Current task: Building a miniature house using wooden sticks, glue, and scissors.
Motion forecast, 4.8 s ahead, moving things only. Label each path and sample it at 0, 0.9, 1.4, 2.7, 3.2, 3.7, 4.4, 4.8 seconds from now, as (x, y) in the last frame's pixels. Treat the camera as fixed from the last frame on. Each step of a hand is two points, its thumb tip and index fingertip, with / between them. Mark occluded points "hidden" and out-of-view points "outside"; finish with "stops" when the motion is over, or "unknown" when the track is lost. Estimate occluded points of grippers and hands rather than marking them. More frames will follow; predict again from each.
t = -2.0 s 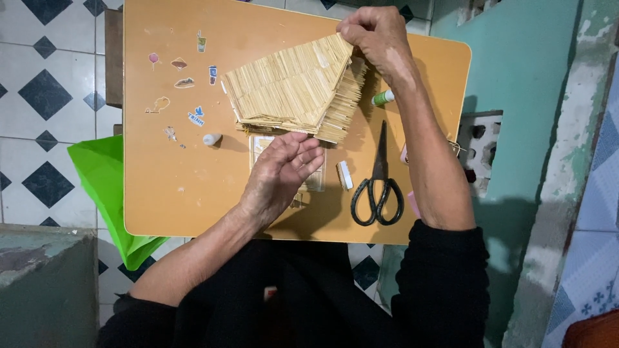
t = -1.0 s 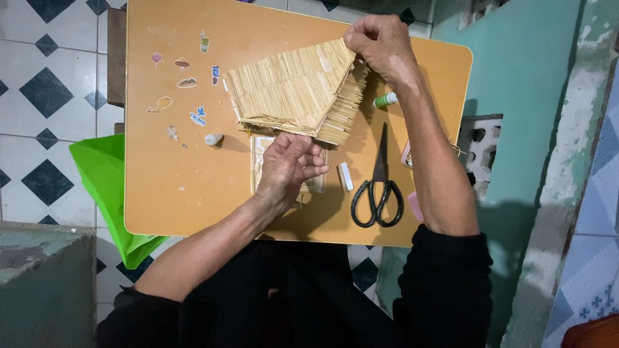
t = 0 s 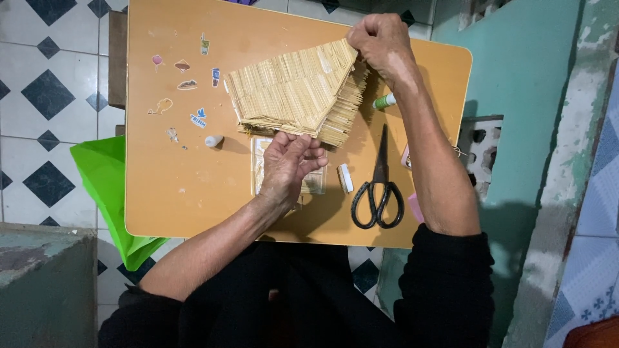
left hand: (308, 136)/(302, 140) (310, 134)/(308, 140) (309, 135)/(306, 140) (311, 149)/(311, 148) (292, 196)/(297, 190) (275, 195)/(279, 191) (247, 184)/(250, 178) (206, 167)/(182, 151)
right hand: (353, 39)/(351, 43) (348, 131)/(356, 126) (346, 130)/(353, 130) (355, 136)/(358, 134) (368, 146)/(363, 140) (356, 135)/(341, 121) (355, 163)/(354, 152) (328, 216)/(323, 216)

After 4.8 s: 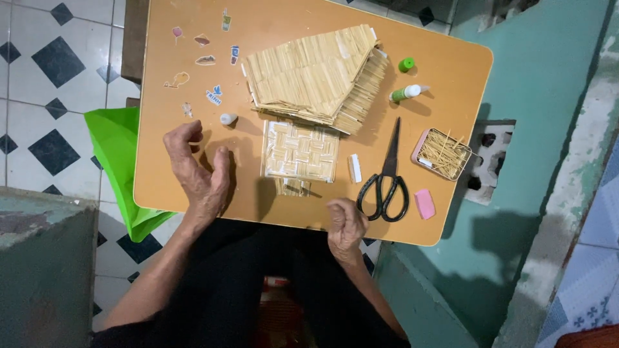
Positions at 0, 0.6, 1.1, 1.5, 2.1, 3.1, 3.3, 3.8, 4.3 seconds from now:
single thin wooden stick: (319, 201) (326, 200) (325, 189) (317, 181) (316, 179) (315, 179) (333, 175) hidden hidden
left hand: (220, 144)/(197, 125) (234, 131)/(202, 102) (226, 122)/(208, 94) (288, 119)/(285, 94) (281, 113)/(284, 100) (280, 105)/(280, 94) (264, 111)/(260, 107) (242, 145)/(234, 153) (245, 153)/(241, 151)
right hand: (335, 204)/(329, 204) (343, 207)/(341, 200) (344, 198)/(339, 191) (332, 192)/(331, 184) (330, 190)/(330, 183) (333, 187)/(332, 179) (344, 184)/(350, 175) (365, 170)/(370, 166) (355, 175)/(362, 177)

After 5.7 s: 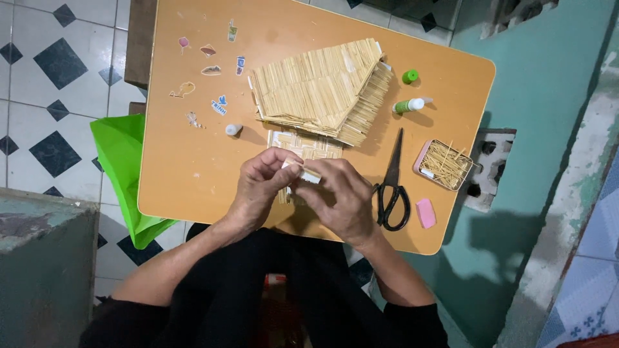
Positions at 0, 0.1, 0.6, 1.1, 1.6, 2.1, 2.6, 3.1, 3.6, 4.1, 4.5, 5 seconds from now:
small white strip faced with wooden sticks: (302, 171) (300, 170) (304, 182) (312, 194) (302, 199) (296, 202) stops
single thin wooden stick: (306, 169) (306, 167) (303, 173) (298, 189) (301, 191) (296, 193) (296, 191) (295, 190) hidden hidden hidden hidden
left hand: (299, 168)/(302, 161) (302, 170)/(303, 160) (295, 189)/(294, 163) (287, 206)/(281, 192) (280, 198)/(279, 199) (284, 208)/(277, 195) (284, 209)/(280, 193) (284, 210)/(279, 193) (282, 208)/(279, 196) (290, 208)/(289, 203) (287, 201)/(284, 196) (291, 212)/(282, 191)
right hand: (300, 186)/(308, 163) (309, 178)/(315, 160) (315, 184)/(317, 176) (318, 195)/(325, 190) (310, 203)/(316, 201) (300, 209)/(305, 206) (299, 206)/(305, 199) (296, 212)/(303, 201) (294, 206)/(296, 202) (298, 206)/(298, 201) (298, 204)/(298, 199) (295, 210)/(300, 195)

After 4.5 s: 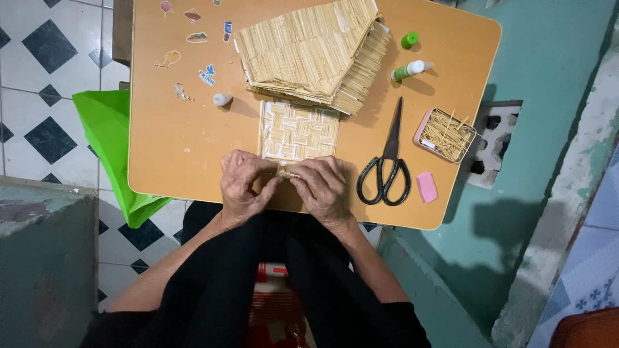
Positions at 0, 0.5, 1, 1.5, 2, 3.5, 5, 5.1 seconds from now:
small white strip faced with wooden sticks: (286, 170) (291, 171) (303, 169) stops
left hand: (280, 173)/(277, 168) (285, 186)/(275, 163) (278, 185)/(268, 146) (281, 180)/(271, 146) (276, 179)/(270, 144) (278, 175)/(272, 163) (284, 174)/(277, 153) (284, 174)/(276, 153)
right hand: (291, 175)/(291, 170) (288, 182)/(293, 166) (332, 158)/(340, 143) (318, 170)/(321, 162) (319, 163)/(320, 165) (319, 160)/(321, 165) (326, 159)/(321, 161) (327, 160)/(324, 161)

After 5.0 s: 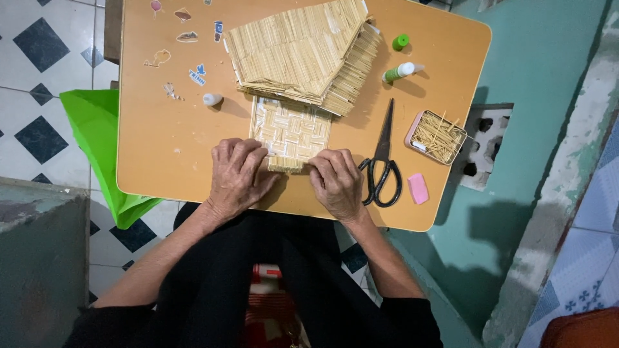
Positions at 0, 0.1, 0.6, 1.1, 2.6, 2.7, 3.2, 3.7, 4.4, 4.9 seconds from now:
small bunch of thin wooden sticks: hidden hidden hidden hidden (458, 130) (470, 131) (372, 153) (356, 156) (340, 140) (348, 135)
left hand: (274, 175)/(267, 153) (274, 175)/(265, 154) (273, 169)/(266, 149) (264, 174)/(259, 158) (285, 157)/(294, 150) (305, 162)/(307, 150) (374, 160)/(368, 145) (355, 144)/(353, 146) (335, 122)/(335, 122) (348, 126)/(342, 121)
right hand: (316, 160)/(310, 162) (317, 161)/(313, 162) (321, 160)/(316, 158) (368, 149)/(371, 148) (462, 130)/(457, 133) (471, 138)/(465, 140) (370, 161)/(369, 161) (358, 150)/(354, 157) (446, 133)/(448, 138) (424, 139)/(427, 142)

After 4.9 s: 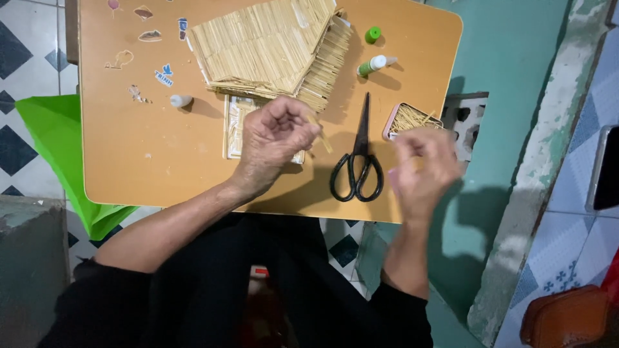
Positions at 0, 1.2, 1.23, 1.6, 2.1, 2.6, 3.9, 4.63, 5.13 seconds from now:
small bunch of thin wooden sticks: (320, 134) (327, 138) (327, 138) (325, 128) (332, 131) (334, 133) (366, 89) (312, 80) (309, 44)
left hand: (319, 125)/(313, 120) (332, 128)/(326, 132) (332, 127)/(327, 131) (332, 128)/(326, 132) (335, 126)/(330, 127) (342, 133)/(334, 130) (373, 89)/(377, 75) (321, 41)/(321, 51) (311, 30)/(312, 37)
right hand: (398, 133)/(401, 137) (331, 139)/(327, 143) (330, 138)/(327, 144) (331, 131)/(332, 140) (334, 136)/(334, 145) (338, 142)/(340, 146) (364, 93)/(364, 106) (375, 114)/(368, 124) (352, 181)/(370, 165)

